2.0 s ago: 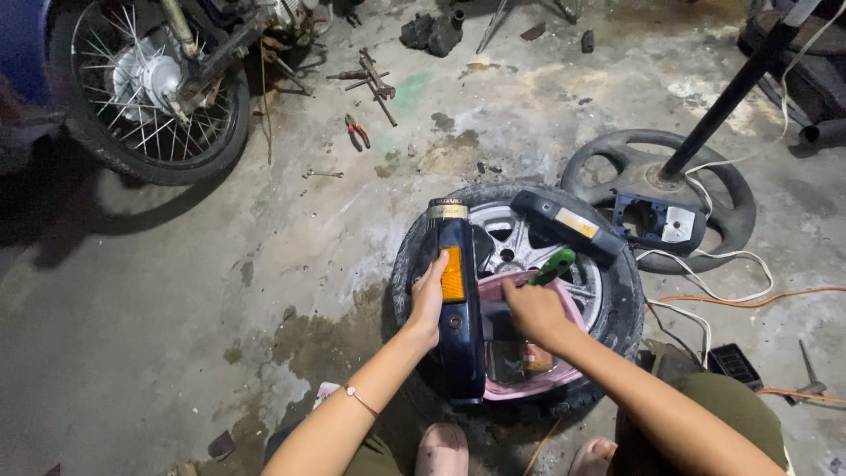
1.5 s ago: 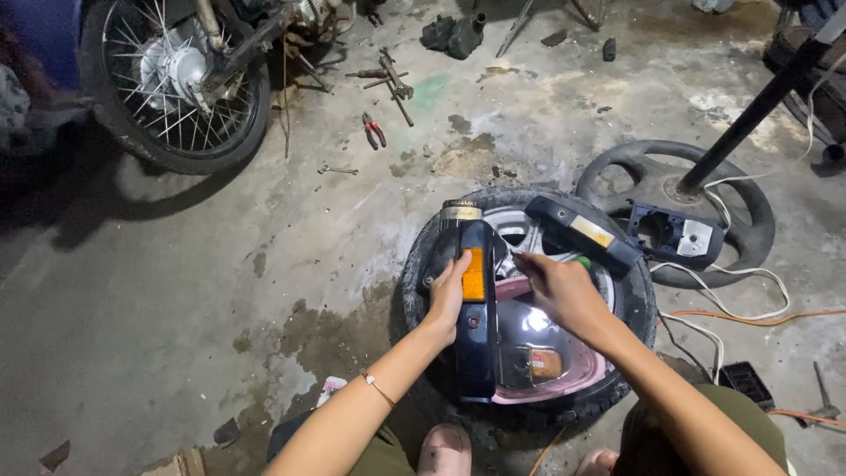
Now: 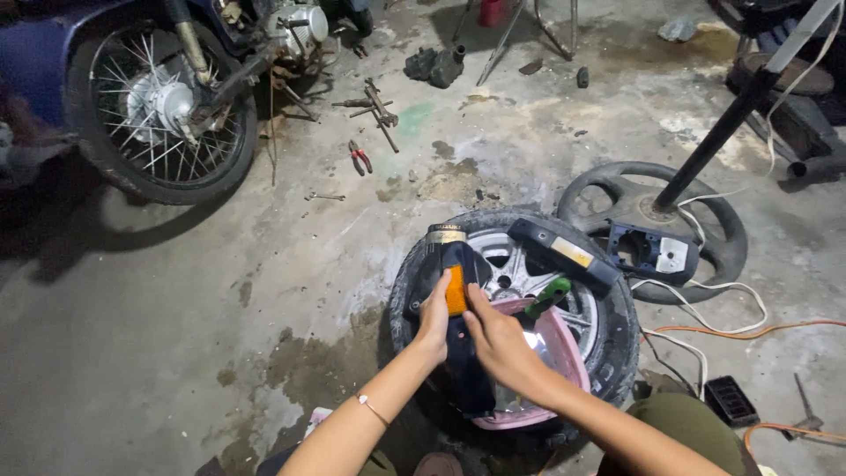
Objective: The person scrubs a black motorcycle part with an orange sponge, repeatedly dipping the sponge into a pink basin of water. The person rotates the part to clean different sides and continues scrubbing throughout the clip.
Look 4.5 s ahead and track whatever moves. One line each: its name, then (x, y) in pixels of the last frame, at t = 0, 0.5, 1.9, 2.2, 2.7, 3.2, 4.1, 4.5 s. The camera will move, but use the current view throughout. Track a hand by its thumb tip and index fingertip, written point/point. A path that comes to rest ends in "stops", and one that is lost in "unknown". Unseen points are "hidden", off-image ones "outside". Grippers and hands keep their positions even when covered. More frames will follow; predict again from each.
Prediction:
dark blue motorcycle fork cover with orange reflector: (464, 325) (479, 339) (456, 319) (466, 342) (451, 315) (465, 311) (482, 330) (449, 304)
orange-red sanding sponge: (482, 278) (491, 281) hidden (495, 271) (457, 336) (476, 292) (503, 231) (492, 270)
left hand: (453, 270)/(460, 281) (472, 276)/(482, 292) (448, 263)/(469, 282) (466, 278)/(478, 293) (440, 264)/(459, 275) (454, 260)/(470, 272) (471, 276)/(483, 285) (433, 255)/(449, 268)
right hand: (464, 315)/(467, 286) (468, 287)/(491, 268) (441, 350)/(465, 286) (474, 299)/(496, 256) (438, 402)/(460, 325) (455, 351)/(476, 282) (512, 240)/(501, 222) (498, 273)/(487, 264)

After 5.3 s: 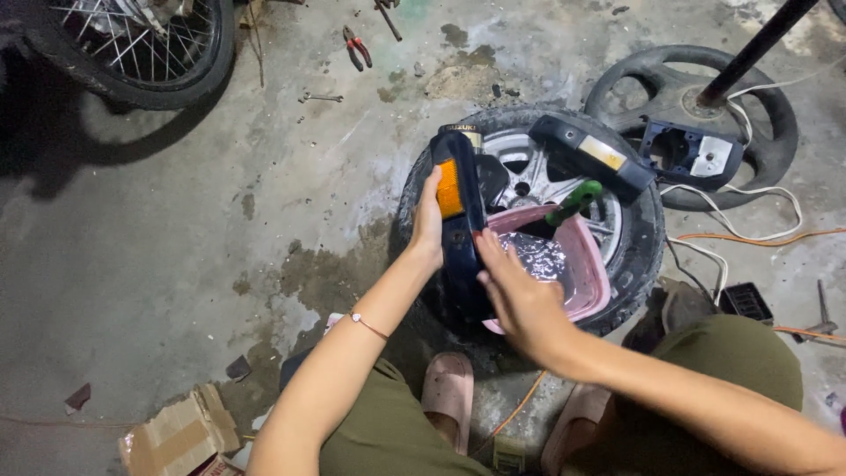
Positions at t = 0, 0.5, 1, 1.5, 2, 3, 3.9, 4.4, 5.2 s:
dark blue motorcycle fork cover with orange reflector: (461, 225) (485, 244) (499, 240) (497, 240) (494, 235) (489, 235) (484, 226) (472, 229) (497, 234)
orange-red sanding sponge: (478, 241) (514, 182) (545, 130) (551, 157) (530, 187) (555, 197) (503, 227) (460, 251) hidden
left hand: (447, 164)/(460, 180) (466, 173)/(484, 193) (487, 183)/(507, 205) (483, 176)/(504, 202) (492, 197)/(489, 208) (490, 205)/(506, 211) (477, 173)/(489, 198) (457, 171)/(475, 197) (488, 181)/(500, 198)
right hand: (483, 279)/(475, 240) (505, 243)/(488, 202) (551, 145)/(545, 125) (545, 149)/(540, 142) (523, 183)/(512, 178) (555, 210)/(554, 196) (512, 260)/(493, 220) (495, 288)/(459, 254) (537, 241)/(497, 198)

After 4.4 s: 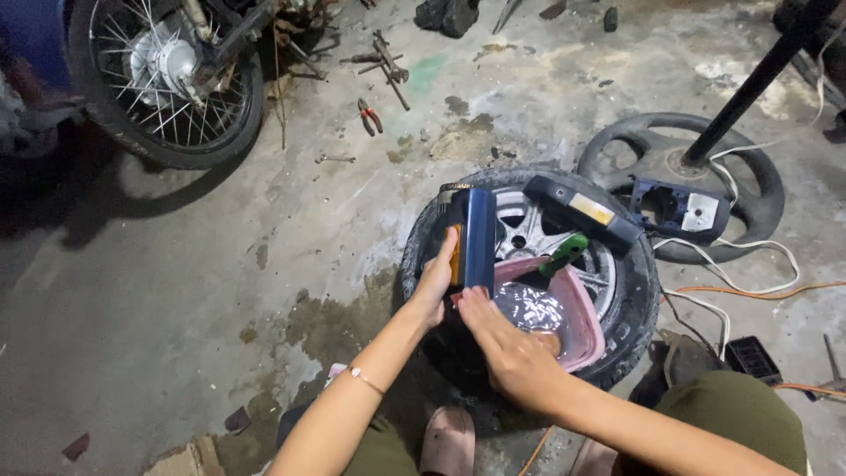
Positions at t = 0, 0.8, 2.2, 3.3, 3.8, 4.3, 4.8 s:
dark blue motorcycle fork cover with orange reflector: (472, 280) (495, 285) (425, 261) (477, 281) (461, 293) (435, 288) (439, 291)
orange-red sanding sponge: (459, 300) hidden (450, 307) (541, 271) (548, 229) (527, 277) (509, 236)
left hand: (456, 228)/(474, 251) (484, 237)/(498, 252) (402, 209)/(409, 246) (464, 251)/(456, 221) (478, 279)/(470, 279) (450, 252)/(444, 264) (445, 247)/(449, 256)
right hand: (492, 335)/(457, 302) (531, 292)/(491, 252) (496, 336)/(453, 311) (522, 299)/(525, 284) (545, 231)/(544, 232) (529, 301)/(541, 297) (522, 265)/(509, 229)

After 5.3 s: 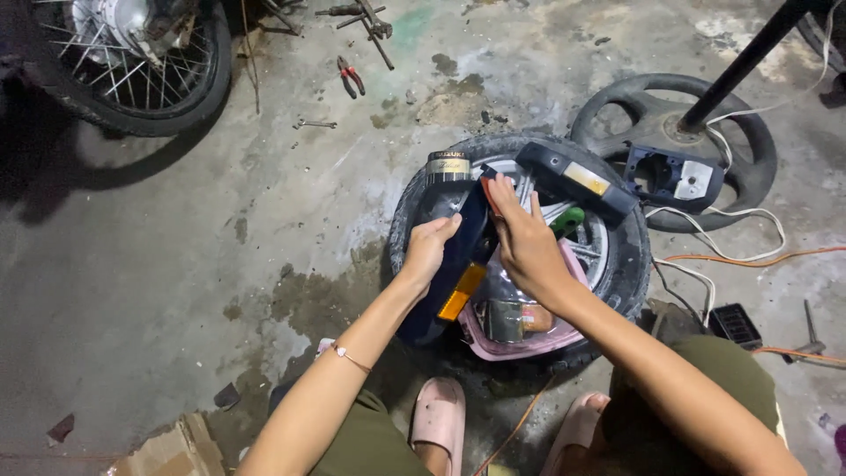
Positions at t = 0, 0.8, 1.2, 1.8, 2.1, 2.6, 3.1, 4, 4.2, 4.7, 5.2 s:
dark blue motorcycle fork cover with orange reflector: (447, 259) (458, 249) (451, 239) (454, 254) (449, 249) (453, 246) (466, 247) (466, 245) (466, 245) (472, 245) (481, 232)
orange-red sanding sponge: (490, 194) (488, 179) (484, 177) (478, 208) (470, 231) (473, 217) (499, 179) (473, 169) (463, 186) (522, 179) (551, 161)
left hand: (460, 216)/(464, 223) (463, 220)/(463, 233) (446, 206)/(452, 221) (448, 208)/(457, 227) (438, 202)/(449, 214) (438, 204)/(449, 213) (463, 196)/(472, 212) (465, 208)/(465, 229) (462, 213)/(465, 229) (464, 193)/(477, 195) (469, 189)/(479, 195)
right hand: (498, 218)/(489, 180) (495, 201)/(488, 166) (497, 210)/(488, 174) (490, 236)/(479, 198) (484, 259)/(466, 217) (490, 246)/(472, 204) (507, 204)/(499, 164) (480, 198)/(467, 155) (477, 217)/(463, 178) (537, 154)/(510, 162) (524, 155)/(530, 157)

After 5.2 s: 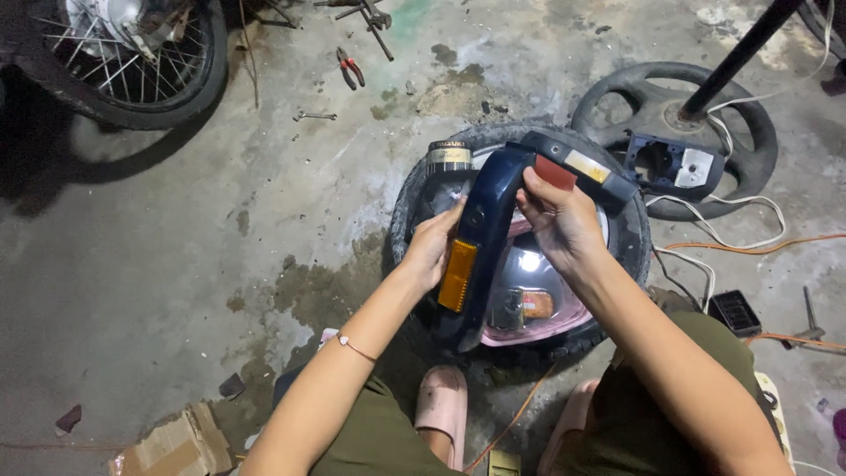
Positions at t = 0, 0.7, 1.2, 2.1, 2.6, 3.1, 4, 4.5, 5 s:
dark blue motorcycle fork cover with orange reflector: (480, 247) (497, 236) (437, 219) (460, 237) (470, 224) (462, 222) (472, 231) (461, 229) (451, 220)
orange-red sanding sponge: (553, 175) (559, 184) (532, 184) (482, 183) (465, 228) (472, 222) (518, 174) (501, 183) (462, 214)
left hand: (468, 203)/(478, 208) (505, 282)/(473, 218) (440, 233)/(428, 228) (473, 270)/(453, 209) (468, 270)/(451, 206) (465, 269)/(445, 204) (475, 277)/(463, 206) (463, 265)/(447, 200) (445, 261)/(440, 197)
right hand: (525, 169)/(531, 169) (566, 168)/(562, 174) (521, 284)/(519, 282) (493, 214)/(477, 178) (479, 250)/(462, 218) (486, 242)/(467, 212) (526, 206)/(513, 172) (510, 204)/(495, 169) (472, 242)/(453, 214)

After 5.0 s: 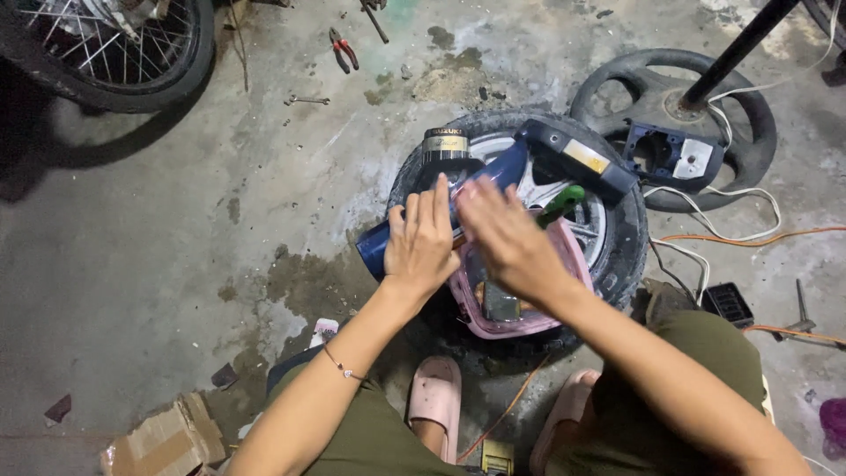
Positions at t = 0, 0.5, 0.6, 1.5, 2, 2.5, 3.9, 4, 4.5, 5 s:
dark blue motorcycle fork cover with orange reflector: (452, 202) (461, 233) (463, 232) (471, 235) (452, 222) (432, 194) (440, 176) (459, 186) (448, 178) (399, 161)
orange-red sanding sponge: (464, 196) (521, 207) (513, 226) (489, 171) (511, 198) (492, 227) (475, 227) (476, 222) (482, 205) hidden
left hand: (445, 245)/(441, 178) (469, 224)/(464, 225) (472, 221)/(470, 225) (469, 192)/(476, 203) (450, 184)/(456, 204) (426, 180)/(403, 181) (439, 162)/(412, 165) (463, 166)/(435, 173) (448, 158)/(426, 163) (392, 154)/(356, 160)
right hand: (474, 225)/(455, 196) (525, 210)/(519, 202) (523, 238)/(514, 228) (502, 202)/(488, 173) (519, 195)/(518, 199) (490, 225)/(489, 227) (481, 243)/(469, 212) (492, 216)/(481, 188) (488, 237)/(476, 210) (498, 264)/(497, 268)

